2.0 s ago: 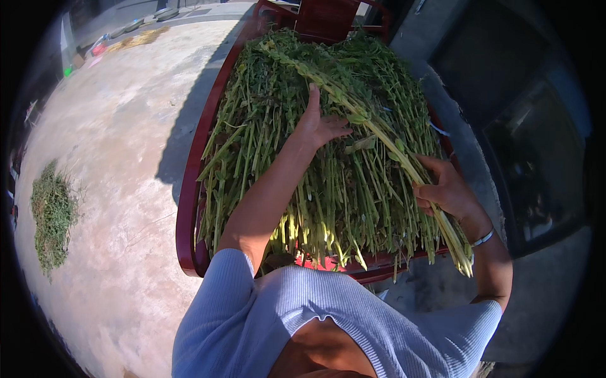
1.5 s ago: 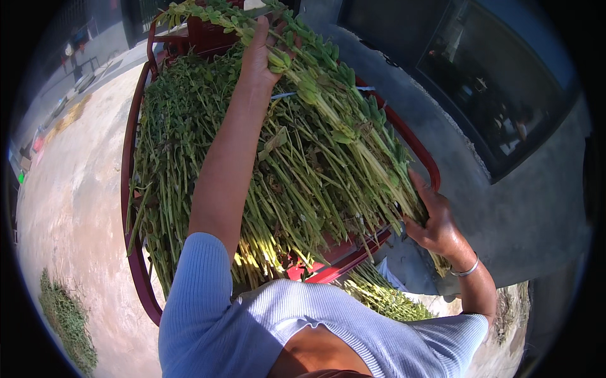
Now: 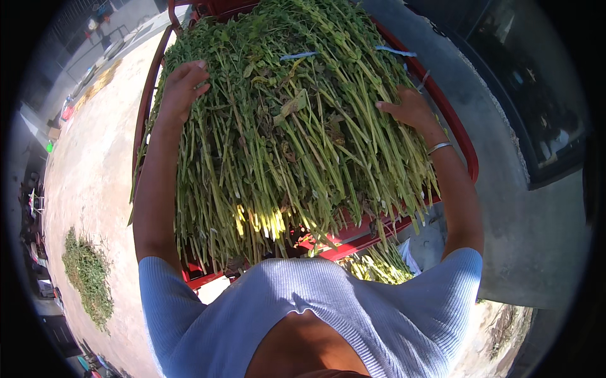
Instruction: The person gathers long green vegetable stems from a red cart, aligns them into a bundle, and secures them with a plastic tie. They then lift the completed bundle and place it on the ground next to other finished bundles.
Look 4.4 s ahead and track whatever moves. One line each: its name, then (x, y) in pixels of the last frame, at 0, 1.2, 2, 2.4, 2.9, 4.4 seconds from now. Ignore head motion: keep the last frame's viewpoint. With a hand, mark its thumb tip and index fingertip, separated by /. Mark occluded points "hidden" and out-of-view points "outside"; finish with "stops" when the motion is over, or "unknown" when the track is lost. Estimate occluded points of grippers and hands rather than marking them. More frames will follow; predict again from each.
bunch of green stems: hidden (192, 94) (193, 108) (187, 128) (188, 138) (260, 147)
left hand: (203, 64)/(206, 64) (161, 184)/(155, 173) (125, 150)/(129, 149) (196, 193)/(198, 200) (218, 204)/(218, 194) (141, 153)/(143, 163)
right hand: (379, 105)/(399, 95) (194, 130)/(208, 114) (211, 131)/(203, 129) (195, 163)/(198, 165) (196, 167)/(204, 163) (344, 251)/(330, 211)

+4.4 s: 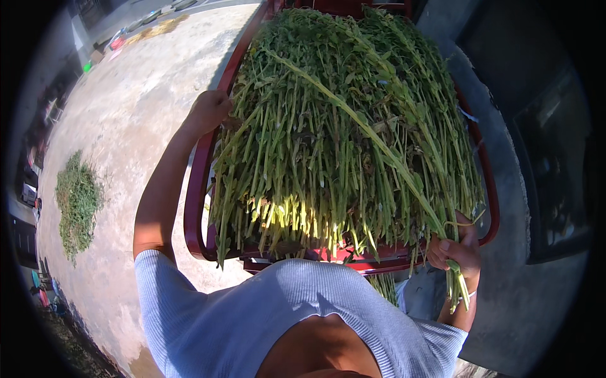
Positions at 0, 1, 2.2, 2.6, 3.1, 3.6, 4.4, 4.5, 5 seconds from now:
bunch of green stems: (402, 151) (404, 186) (429, 194) (377, 190) (397, 202) (400, 197) (403, 211) (399, 211) (388, 192)
thin green stem: hidden hidden (349, 127) (356, 161) (320, 176) (299, 170) (369, 200) (367, 202) (368, 192)
left hand: (237, 102)/(233, 112) (242, 131)/(235, 130) (360, 162)/(362, 179) (372, 193)/(375, 208) (337, 226)/(338, 237) (312, 214)/(316, 225) (394, 263)/(383, 266) (391, 270)/(380, 271) (352, 143)/(369, 152)
right hand: (444, 245)/(435, 216) (410, 249)/(405, 234) (424, 272)/(423, 255) (397, 288)/(397, 273) (405, 284)/(407, 279) (414, 288)/(415, 283) (399, 259)/(391, 260) (398, 264)/(391, 264) (399, 292)/(408, 282)

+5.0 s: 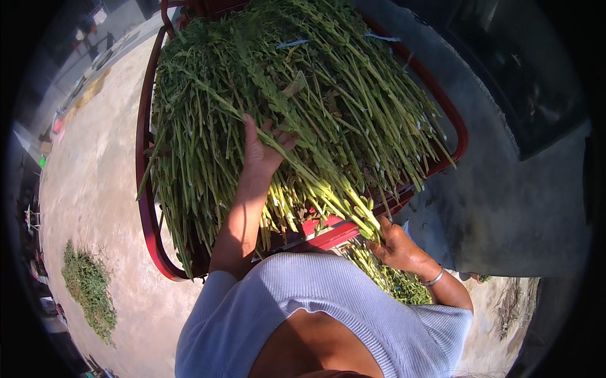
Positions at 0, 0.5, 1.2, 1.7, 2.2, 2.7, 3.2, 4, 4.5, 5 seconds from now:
bunch of green stems: (295, 146) (360, 39) (356, 56) (366, 66) (336, 60) (336, 60) hidden hidden hidden hidden
bunch of green stems: hidden hidden hidden hidden hidden hidden (205, 100) (199, 123) (204, 126) (206, 126)
left hand: (246, 118)/(278, 118) outside (337, 28)/(320, 20) (325, 34)/(315, 28) (194, 125)/(190, 119) (144, 189)/(135, 185) (190, 187)/(181, 189) (180, 169)/(197, 164) (202, 153)/(206, 160) (217, 175)/(224, 180)
right hand: (369, 242)/(374, 228) (429, 174)/(435, 149) (377, 92)/(388, 89) (377, 90)/(384, 81) (395, 91)/(401, 75) (220, 125)/(227, 127) (208, 115)/(219, 112) (210, 158)/(213, 163) (219, 149)/(224, 156) (209, 151)/(220, 149)

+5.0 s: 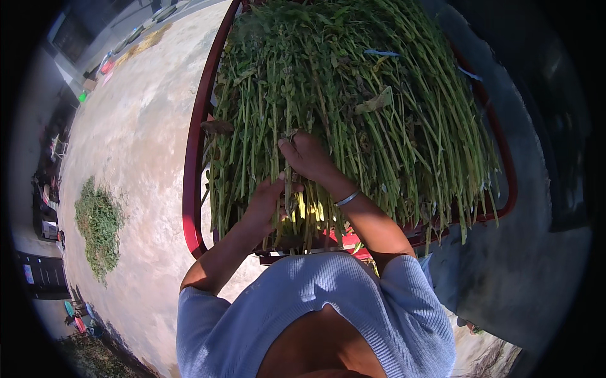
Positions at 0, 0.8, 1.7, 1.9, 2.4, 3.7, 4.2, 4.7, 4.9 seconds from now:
bunch of green stems: (284, 118) (271, 141) (278, 134) (277, 135) (279, 126) (298, 104) (324, 69) (348, 86) (377, 121)
left hand: (284, 175)/(290, 181) (274, 175)/(280, 172) (276, 171)/(283, 177) (273, 175)/(278, 176) (275, 166)/(280, 172) (315, 165)/(324, 167) (371, 161)/(373, 155) (414, 228)/(417, 213) (346, 135)/(376, 140)
right hand: (281, 145)/(291, 145) (302, 160)/(305, 157) (278, 189)/(283, 189) (294, 176)/(303, 176) (324, 139)/(332, 135) (310, 83)/(289, 98) (306, 22)/(276, 36) (360, 88)/(339, 76) (386, 143)/(380, 119)

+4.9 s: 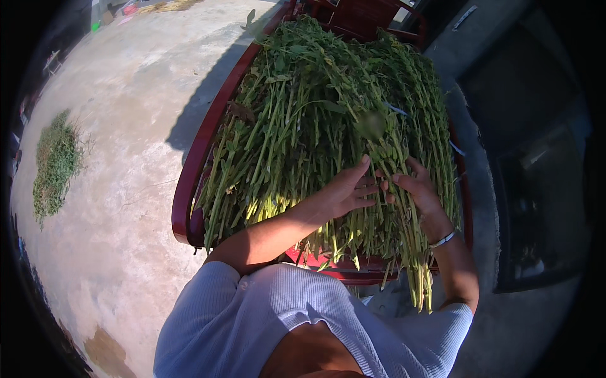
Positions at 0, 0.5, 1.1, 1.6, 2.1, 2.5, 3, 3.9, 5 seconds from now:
bunch of green stems: (388, 156) (390, 163) (483, 159) (466, 163) (492, 130) (434, 147) (429, 157) (424, 158) (424, 161)
left hand: (366, 158)/(378, 171) (346, 53)/(363, 61) outside (331, 3)/(323, 8) (346, 70)/(336, 64) (355, 97)/(349, 96) (418, 128)/(413, 123) (440, 148)/(449, 136) (385, 121)/(379, 110)
right hand: (393, 173)/(389, 155) (403, 242)/(419, 195) (471, 210)/(491, 172) (467, 221)/(478, 193) (493, 120)/(499, 108) (442, 150)/(443, 139) (444, 149)/(445, 142) (447, 157)/(452, 146) (438, 173)/(440, 169)

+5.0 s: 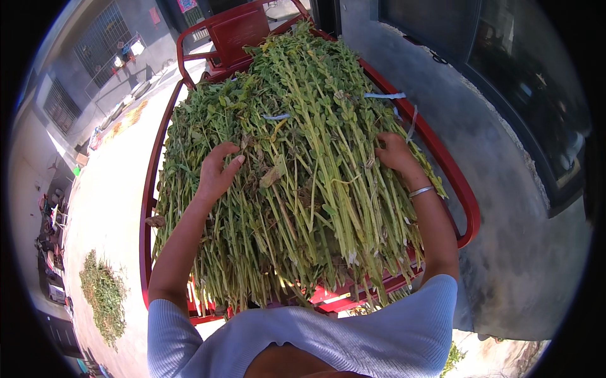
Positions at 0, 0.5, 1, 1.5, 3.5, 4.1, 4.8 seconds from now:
light blue plastic tie: (384, 95) (384, 95) (384, 95) (384, 95) (384, 95) (384, 93) (367, 85)
left hand: (241, 159)/(235, 150) (182, 224)/(178, 214) (216, 261)/(214, 245) (247, 289)/(248, 270) (503, 190)/(503, 183) (457, 129)/(457, 125) (387, 89)/(370, 79)
right hand: (377, 150)/(380, 142) (382, 142)/(383, 137) (435, 235)/(435, 224) outside (504, 187)/(501, 186) (407, 93)/(403, 90) (375, 79)/(377, 80)

